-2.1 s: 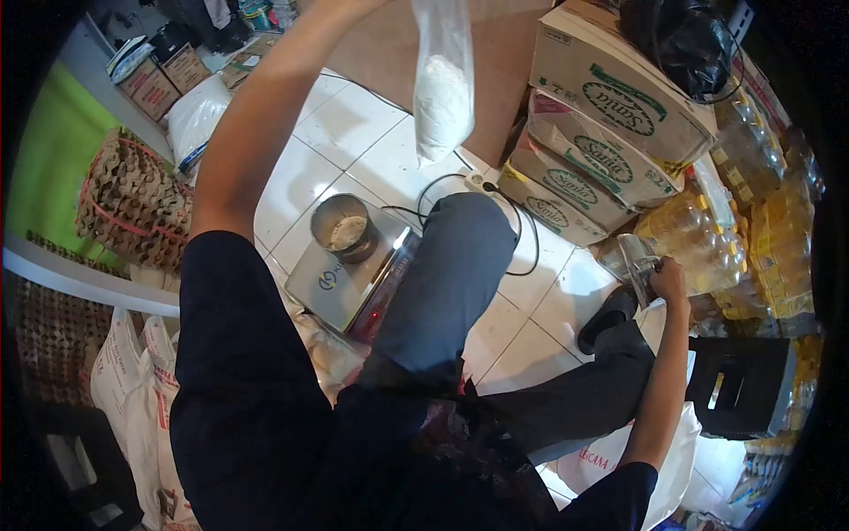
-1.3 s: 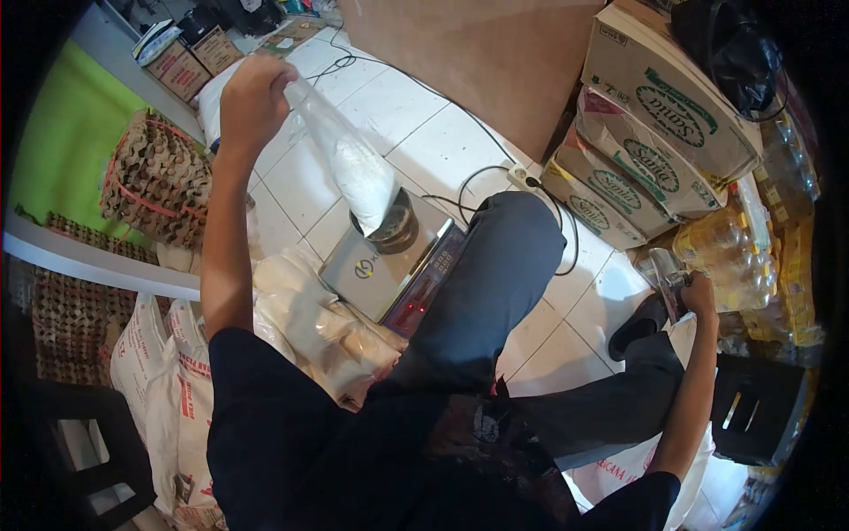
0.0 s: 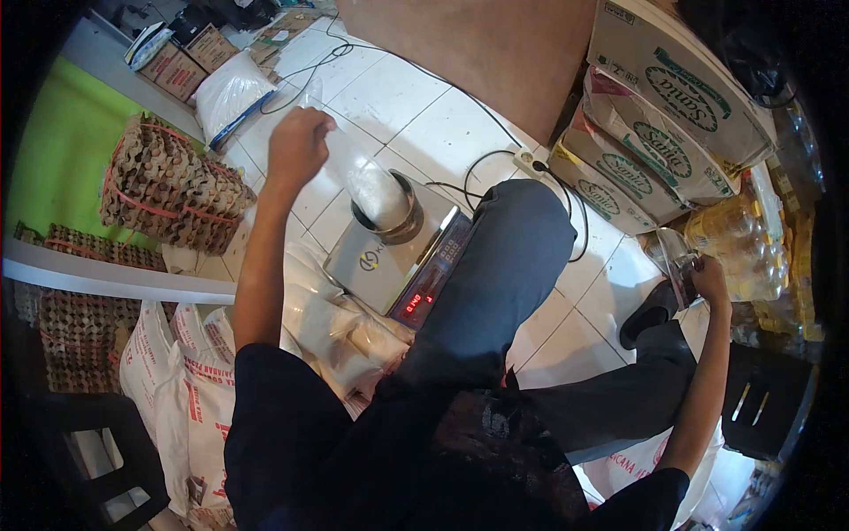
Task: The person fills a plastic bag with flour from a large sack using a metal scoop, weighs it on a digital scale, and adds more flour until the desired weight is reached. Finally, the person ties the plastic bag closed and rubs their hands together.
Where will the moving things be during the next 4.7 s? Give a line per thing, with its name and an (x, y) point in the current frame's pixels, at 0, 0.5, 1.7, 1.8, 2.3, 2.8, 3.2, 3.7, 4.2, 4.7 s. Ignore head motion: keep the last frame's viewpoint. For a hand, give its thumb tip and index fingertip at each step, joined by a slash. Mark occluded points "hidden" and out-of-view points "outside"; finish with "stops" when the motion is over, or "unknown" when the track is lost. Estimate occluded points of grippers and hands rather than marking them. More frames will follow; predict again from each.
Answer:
left hand: (323, 127)/(328, 125) (329, 142)/(344, 115) (360, 138)/(357, 137) (375, 131)/(372, 130) (344, 170)/(318, 159) (318, 178)/(317, 175) (325, 190)/(321, 186) (298, 163)/(289, 147) (297, 148)/(285, 152) (308, 204)/(304, 197)

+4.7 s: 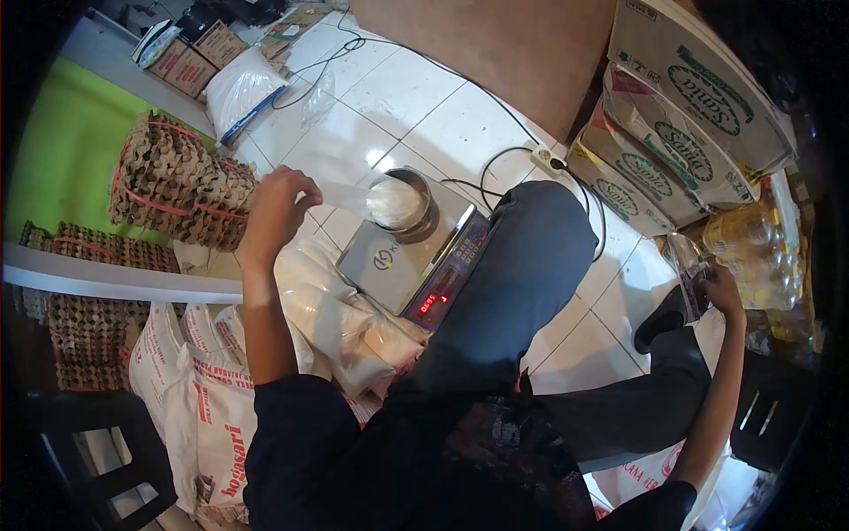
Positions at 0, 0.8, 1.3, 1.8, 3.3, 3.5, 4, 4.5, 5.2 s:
left hand: (319, 205)/(315, 197) (361, 130)/(358, 114) (356, 137)/(360, 119) (294, 188)/(308, 177) (299, 153)/(293, 145) (287, 165)/(278, 170) (307, 155)/(304, 167) (328, 154)/(320, 156) (352, 182)/(348, 168)

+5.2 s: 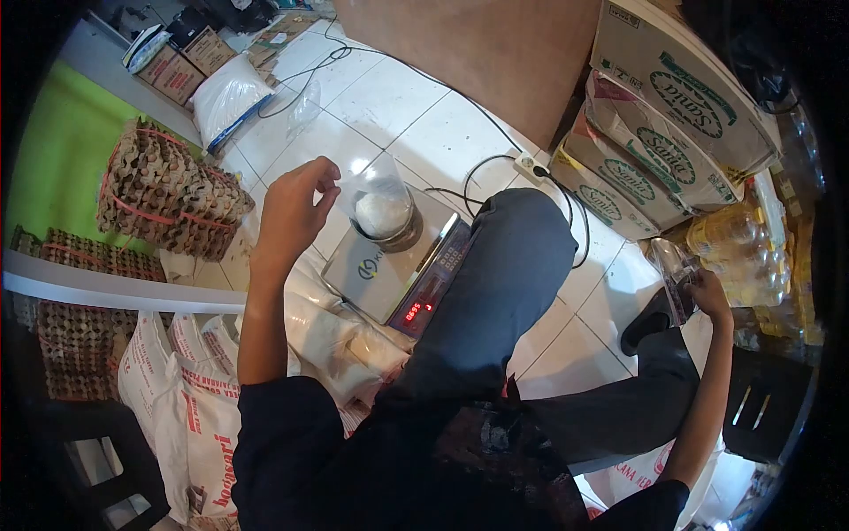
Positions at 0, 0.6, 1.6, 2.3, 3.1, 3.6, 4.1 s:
left hand: (337, 192)/(332, 179) (348, 190)/(360, 147) (364, 195)/(369, 112) (348, 151)/(359, 116) (390, 134)/(387, 124) (364, 226)/(345, 237) (408, 266)/(400, 265)

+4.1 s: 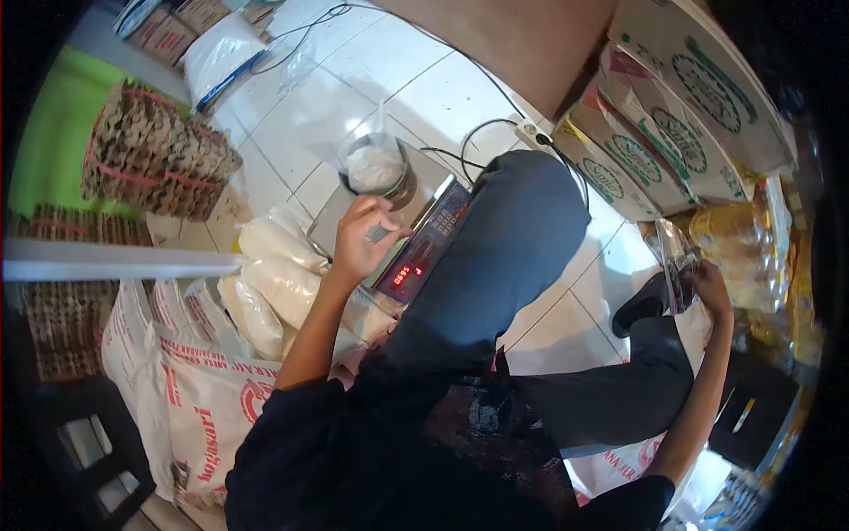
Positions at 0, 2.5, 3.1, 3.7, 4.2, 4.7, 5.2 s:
metal scoop: (677, 264) hidden hidden (663, 462) (646, 472) (642, 473) (630, 470)

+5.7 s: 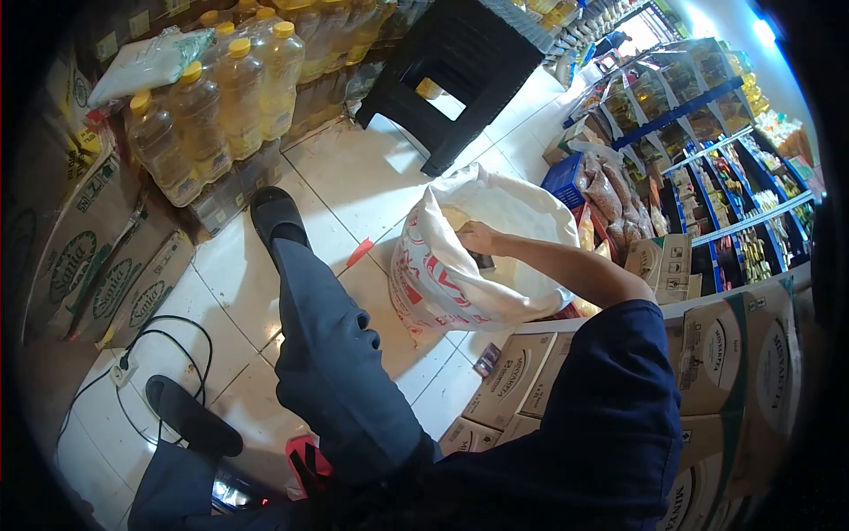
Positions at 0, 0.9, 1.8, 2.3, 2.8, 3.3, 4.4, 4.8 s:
metal scoop: (479, 252) (509, 241) (500, 144) (122, 127) hidden hidden hidden hidden
right hand: (452, 241)/(464, 251) (522, 225)/(528, 232) (528, 124)/(522, 143) (126, 62)/(132, 90) unknown

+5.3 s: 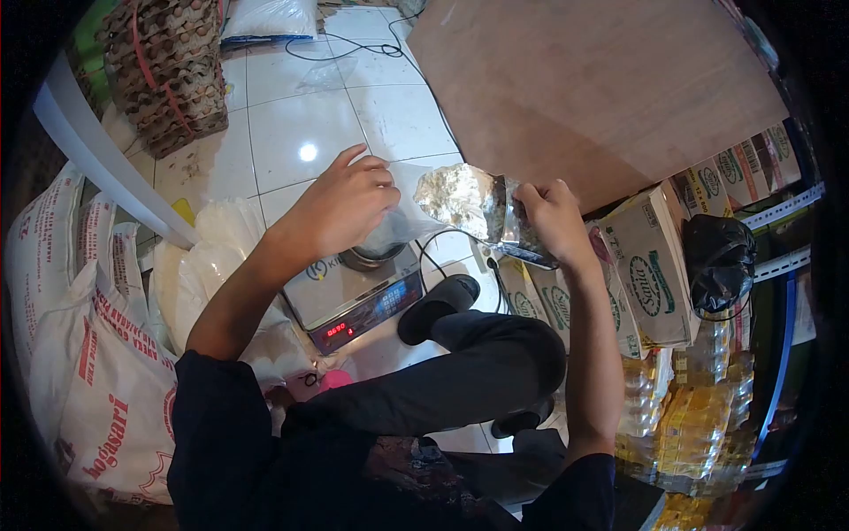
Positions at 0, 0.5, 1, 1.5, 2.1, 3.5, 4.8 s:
clear plastic bag of flour: (391, 228) (380, 231) (376, 229) (389, 224) (472, 262) hidden hidden
metal scoop: (478, 210) (450, 198) (431, 198) (566, 202) hidden outside outside
left hand: (378, 210)/(385, 206) (376, 208)/(384, 203) (357, 205)/(373, 203) (371, 201)/(386, 197) (646, 355)/(654, 358) (576, 374)/(577, 365) (577, 376)/(584, 367)
right hand: (524, 187)/(530, 210) (470, 165)/(489, 181) (430, 156)/(451, 156) (604, 182)/(602, 206) (646, 368)/(638, 368) outside outside

